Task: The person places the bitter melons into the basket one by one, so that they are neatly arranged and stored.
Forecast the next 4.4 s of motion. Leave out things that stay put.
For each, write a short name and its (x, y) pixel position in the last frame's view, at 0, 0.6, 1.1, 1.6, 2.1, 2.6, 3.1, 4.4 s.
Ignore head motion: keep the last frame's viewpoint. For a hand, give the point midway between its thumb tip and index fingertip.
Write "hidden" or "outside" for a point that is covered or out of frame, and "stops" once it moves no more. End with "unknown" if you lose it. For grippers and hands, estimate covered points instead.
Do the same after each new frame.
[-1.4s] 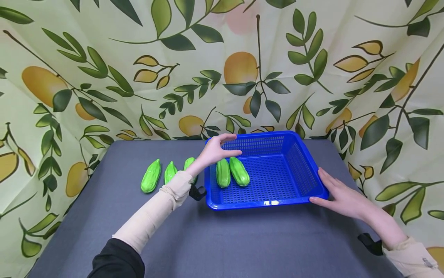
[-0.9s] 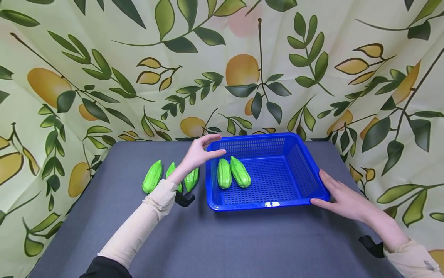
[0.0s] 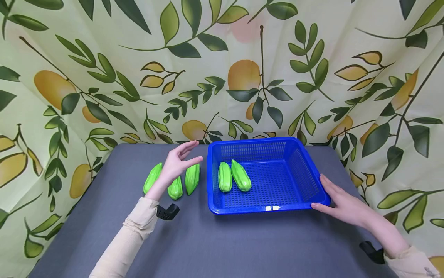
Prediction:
left hand: (201, 150) (185, 154) (180, 159) (165, 160) (146, 165) (143, 172) (145, 176) (150, 183)

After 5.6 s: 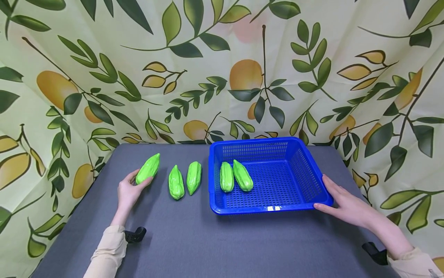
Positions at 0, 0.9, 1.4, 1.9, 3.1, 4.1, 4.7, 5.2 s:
green bitter melon: (148, 169) (137, 149) (148, 142) (166, 138) (198, 129) (237, 119) (253, 119) (256, 130)
left hand: (145, 175) (133, 156) (146, 149) (163, 143) (196, 133) (236, 123) (252, 122) (257, 132)

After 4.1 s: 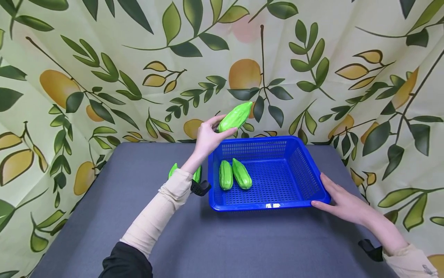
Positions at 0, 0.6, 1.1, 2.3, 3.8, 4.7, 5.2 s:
green bitter melon: (235, 117) (251, 118) (254, 128) (256, 156) (253, 162) (256, 168) (255, 169)
left hand: (234, 122) (250, 120) (255, 131) (258, 159) (255, 168) (255, 169) (258, 155)

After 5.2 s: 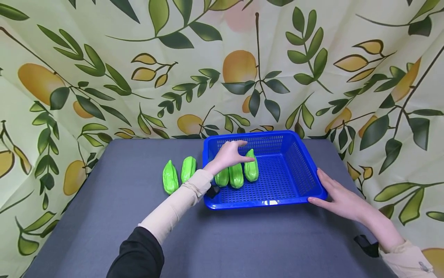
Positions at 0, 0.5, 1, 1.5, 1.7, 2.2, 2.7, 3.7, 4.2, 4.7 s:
left hand: (254, 152) (249, 142) (239, 132) (218, 124) (208, 123) (194, 127) (182, 133) (164, 155) (163, 168) (155, 179)

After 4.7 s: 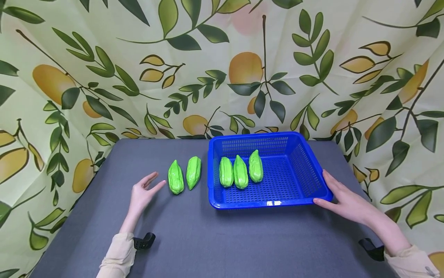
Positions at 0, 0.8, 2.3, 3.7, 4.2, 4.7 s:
green bitter melon: (176, 178) (176, 179) (174, 176) (166, 157) (173, 149) (191, 141)
left hand: (161, 178) (172, 182) (171, 181) (166, 163) (173, 155) (189, 147)

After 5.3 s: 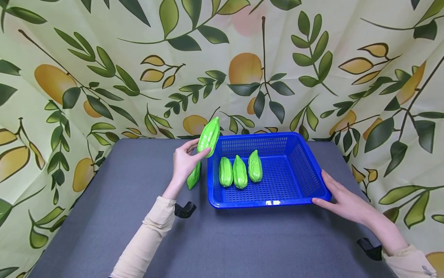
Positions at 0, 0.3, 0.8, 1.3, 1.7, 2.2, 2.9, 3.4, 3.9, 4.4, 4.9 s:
green bitter melon: (209, 137) (215, 139) (221, 139) (228, 137) (236, 134) (245, 129) (262, 132) (273, 138) (273, 151) (272, 158) (269, 161)
left hand: (207, 145) (213, 145) (219, 146) (226, 142) (233, 139) (244, 135) (262, 136) (274, 142) (274, 153) (273, 162) (271, 166)

